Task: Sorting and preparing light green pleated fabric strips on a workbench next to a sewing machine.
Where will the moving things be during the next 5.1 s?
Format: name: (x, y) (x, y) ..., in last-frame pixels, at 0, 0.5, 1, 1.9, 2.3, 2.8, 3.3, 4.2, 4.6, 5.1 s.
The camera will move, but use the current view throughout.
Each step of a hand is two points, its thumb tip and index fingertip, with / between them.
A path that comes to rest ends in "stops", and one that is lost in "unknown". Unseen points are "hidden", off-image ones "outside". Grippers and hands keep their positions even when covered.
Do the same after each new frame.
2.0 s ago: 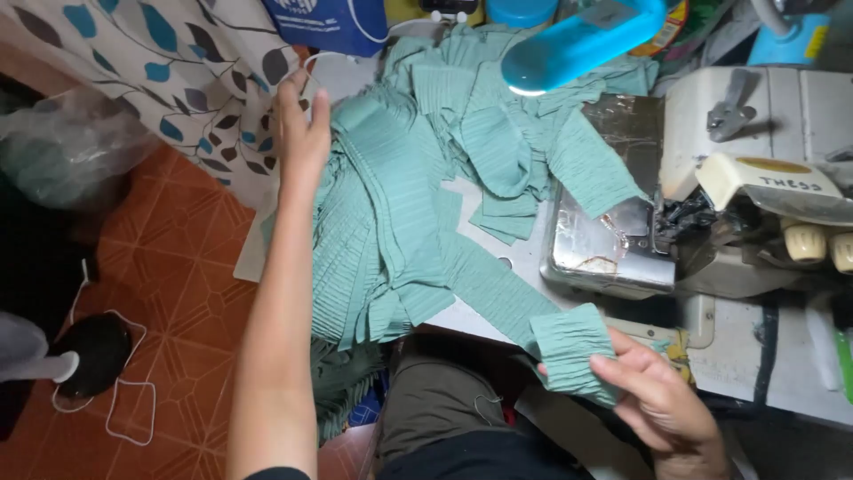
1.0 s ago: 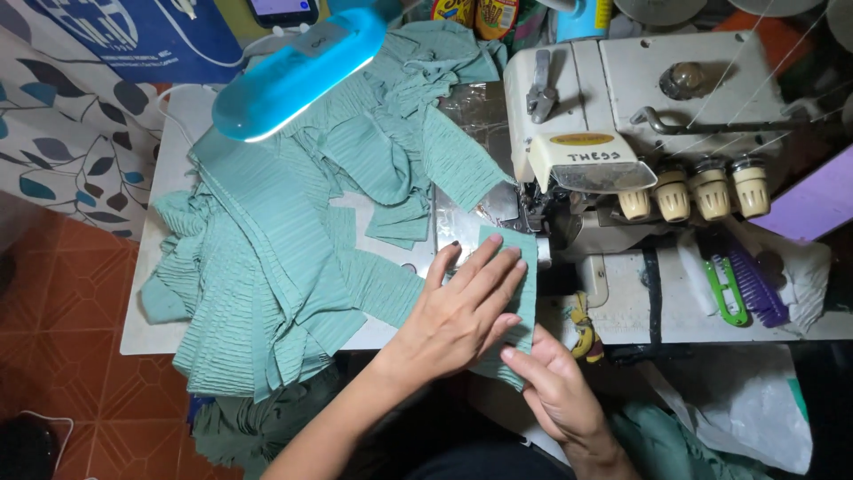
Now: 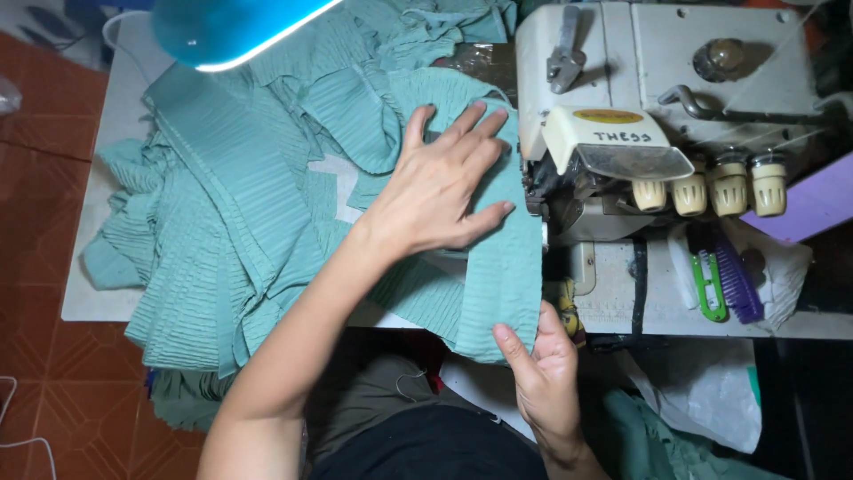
light green pleated fabric strip: (504, 260) (500, 220) (499, 197) (491, 149) (474, 119) (475, 112) stops
light green pleated fabric strip: (413, 291) (413, 291) (413, 291) (413, 291) (413, 291) (382, 285) (408, 318) (427, 308) (487, 342) (489, 321)
left hand: (507, 207)/(494, 155) (490, 112)/(496, 58) (515, 312)/(514, 255) (510, 191)/(492, 112) (457, 126)/(425, 65) (369, 337)/(354, 314) (441, 409)/(455, 394) (333, 261)/(384, 253) (359, 385)/(362, 395) (466, 288)/(493, 298)
right hand: (500, 327)/(508, 291) (496, 337)/(547, 285) (509, 324)/(536, 282) (526, 252)/(528, 223) (521, 277)/(523, 253) (422, 336)/(434, 300) (486, 371)/(480, 374) (529, 400)/(515, 387) (661, 308)/(645, 301) (521, 330)/(523, 338)

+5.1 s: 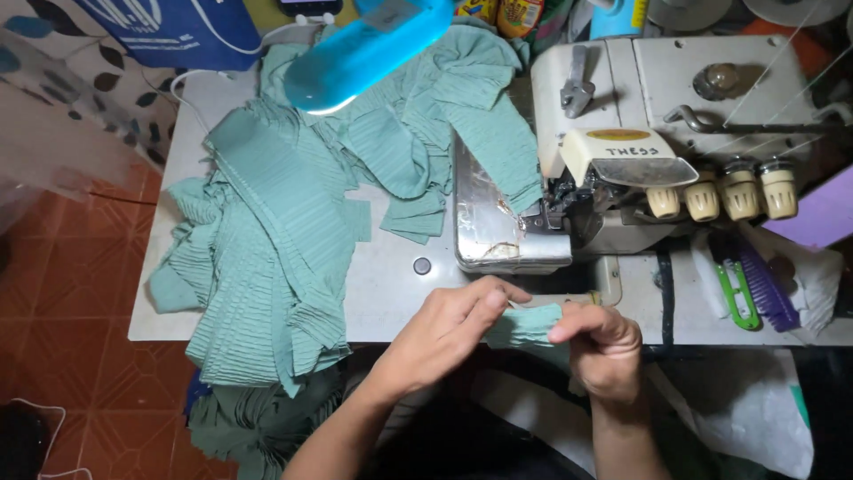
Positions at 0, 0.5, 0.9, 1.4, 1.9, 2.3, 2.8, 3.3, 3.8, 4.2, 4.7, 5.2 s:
light green pleated fabric strip: (522, 327) (525, 280) (525, 297) (532, 287) (529, 271) (528, 245) (526, 238) (525, 229) (520, 174) (511, 147) (507, 138) (507, 138)
light green pleated fabric strip: hidden hidden hidden hidden hidden hidden hidden hidden hidden hidden (275, 195) (304, 229)
left hand: (502, 291)/(525, 303) (532, 233)/(514, 231) (527, 229)/(500, 234) (531, 212)/(511, 198) (536, 224)/(531, 156) (523, 163)/(511, 100) (473, 136)/(467, 105) (536, 297)/(529, 218) (536, 221)/(521, 147) (506, 160)/(482, 109) (348, 289)/(302, 259) (356, 338)/(374, 326)
right hand: (553, 336)/(555, 341) (547, 325)/(525, 282) (510, 367)/(505, 339) (529, 354)/(529, 318) (526, 355)/(561, 311) (522, 362)/(550, 322) (529, 350)/(559, 310) (533, 314)/(558, 276) (548, 268)/(547, 243) (548, 270)/(557, 238) (504, 330)/(496, 314) (478, 362)/(469, 344)

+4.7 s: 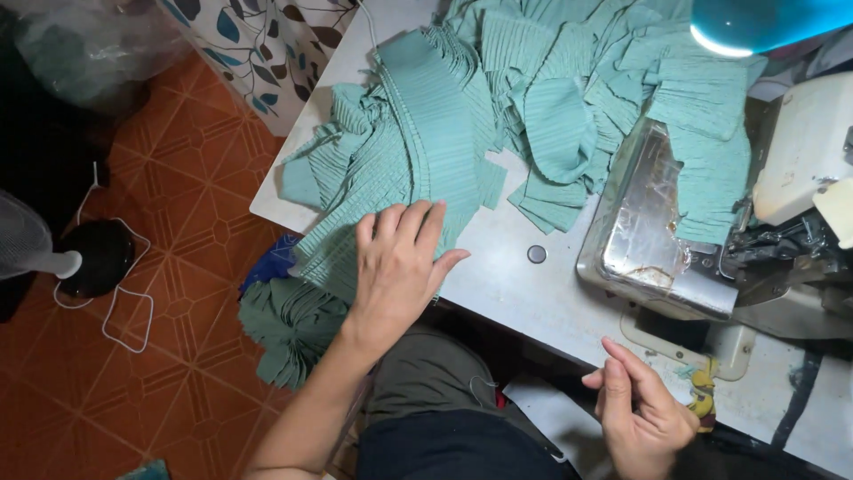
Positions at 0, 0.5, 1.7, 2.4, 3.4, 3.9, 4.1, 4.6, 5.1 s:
light green pleated fabric strip: (440, 133) (452, 177) (625, 323) (655, 366) (675, 328) (665, 340) (658, 350) (653, 347) (660, 312)
stack of light green pleated strips: (386, 167) (386, 167) (409, 175) (378, 183) stops
left hand: (468, 251)/(439, 205) (454, 301)/(477, 297) (588, 210)/(596, 189) (533, 199)/(539, 160) (697, 312)/(728, 263) (700, 325)/(733, 275) (691, 325)/(715, 281) (690, 305)/(724, 257) (713, 247)/(735, 174)
right hand: (614, 358)/(611, 340) (572, 377)/(569, 356) (608, 366)/(620, 335) (675, 387)/(666, 346) (626, 383)/(618, 356) (599, 396)/(593, 379) (596, 402)/(589, 382) (592, 409)/(588, 385) (593, 409)/(661, 391)

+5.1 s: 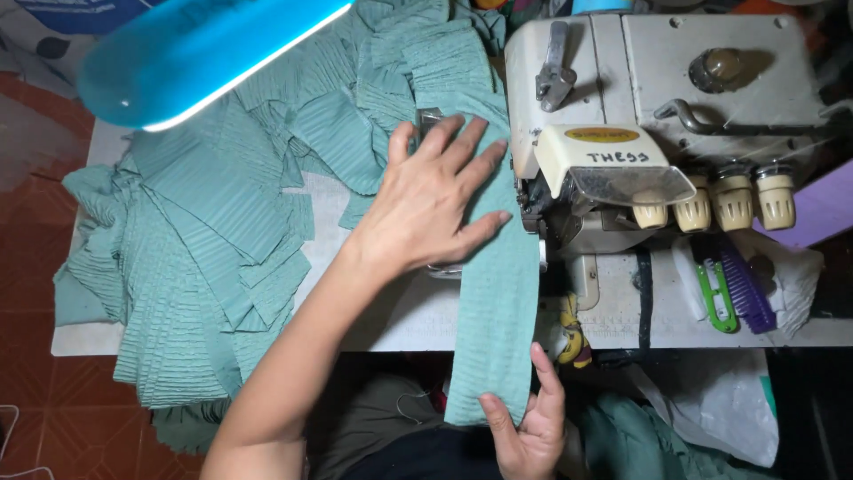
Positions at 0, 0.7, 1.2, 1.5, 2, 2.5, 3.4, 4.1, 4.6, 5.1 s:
light green pleated fabric strip: (497, 287) (499, 247) (496, 241) (496, 210) (487, 148) (472, 135) stops
light green pleated fabric strip: hidden hidden hidden hidden hidden (190, 178) hidden (240, 224) (343, 331) (465, 316)
stack of light green pleated strips: (193, 260) (193, 260) (193, 260) (193, 260) (193, 260) (193, 260) (193, 260) (193, 260) (206, 241) (173, 262)
left hand: (506, 214)/(499, 140) (443, 156)/(445, 125) (511, 321)/(504, 237) (514, 267)/(498, 180) (505, 189)/(481, 112) (307, 239)/(272, 213) unknown
right hand: (486, 397)/(538, 350) (494, 372)/(521, 337) (508, 345)/(534, 309) (512, 311)/(524, 274) (524, 269)/(527, 240) (491, 347)/(485, 329) (479, 369)/(472, 351) (267, 205)/(273, 203) (411, 284)/(405, 271) (503, 301)/(502, 247)

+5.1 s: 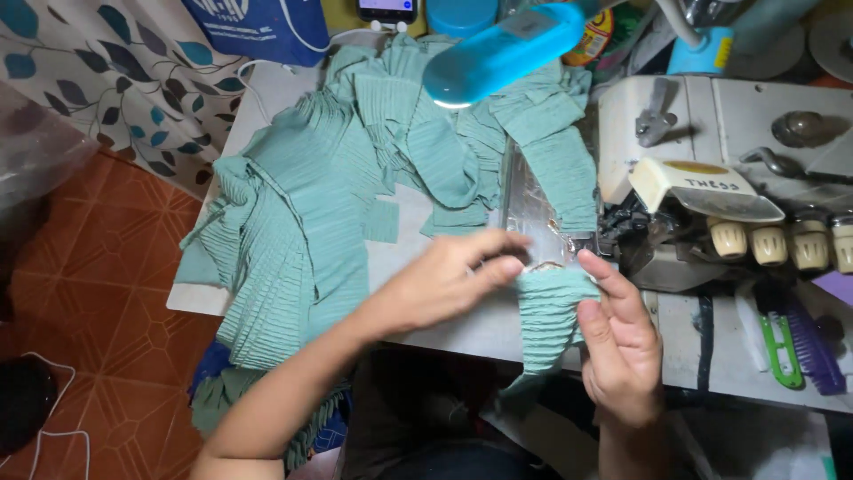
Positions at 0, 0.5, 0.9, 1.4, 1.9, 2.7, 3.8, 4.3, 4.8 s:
light green pleated fabric strip: (549, 313) (544, 325) (551, 319) (555, 312) (561, 282) (565, 237) (512, 150) (484, 138) (487, 144)
light green pleated fabric strip: hidden hidden hidden hidden hidden hidden hidden (338, 252) (333, 236)
left hand: (514, 260)/(517, 254) (595, 279)/(571, 267) (603, 240)/(573, 232) (604, 248)/(581, 227) (583, 217)/(594, 159) (526, 100)/(504, 93) (371, 25)/(370, 30) (357, 83)/(339, 46) (389, 357)/(366, 330)
right hand: (584, 307)/(587, 260) (547, 353)/(554, 319) (551, 359)/(550, 325) (556, 357)/(556, 326) (561, 365)/(601, 327) (572, 359)/(601, 327) (592, 292)/(597, 263) (572, 317)/(584, 283) (553, 334)/(546, 317)

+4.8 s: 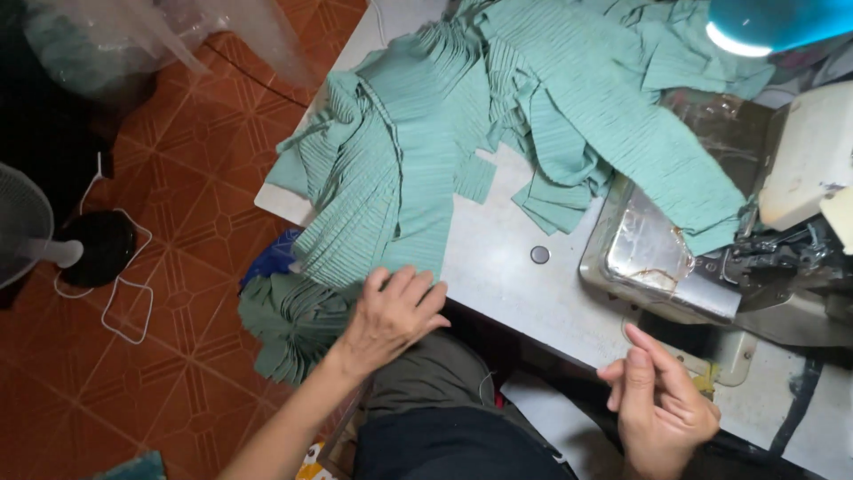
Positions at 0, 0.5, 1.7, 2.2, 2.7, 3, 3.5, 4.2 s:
light green pleated fabric strip: (424, 180) (426, 177) (566, 257) (590, 371) outside (629, 369) (658, 335) (665, 324)
stack of light green pleated strips: (373, 173) (373, 173) (373, 173) (373, 173) (400, 183) (414, 180) stops
left hand: (450, 314)/(440, 282) (425, 280)/(430, 275) (481, 246)/(465, 170) (461, 249)/(430, 233) (376, 54)/(386, 54) (484, 161)/(508, 151) (690, 370)/(723, 310) (704, 298)/(742, 260)
right hand: (641, 347)/(637, 326) (564, 352)/(559, 331) (711, 357)/(678, 323) outside/(645, 449) outside (662, 331)/(644, 322) (663, 322)/(649, 305) (652, 352)/(653, 321)

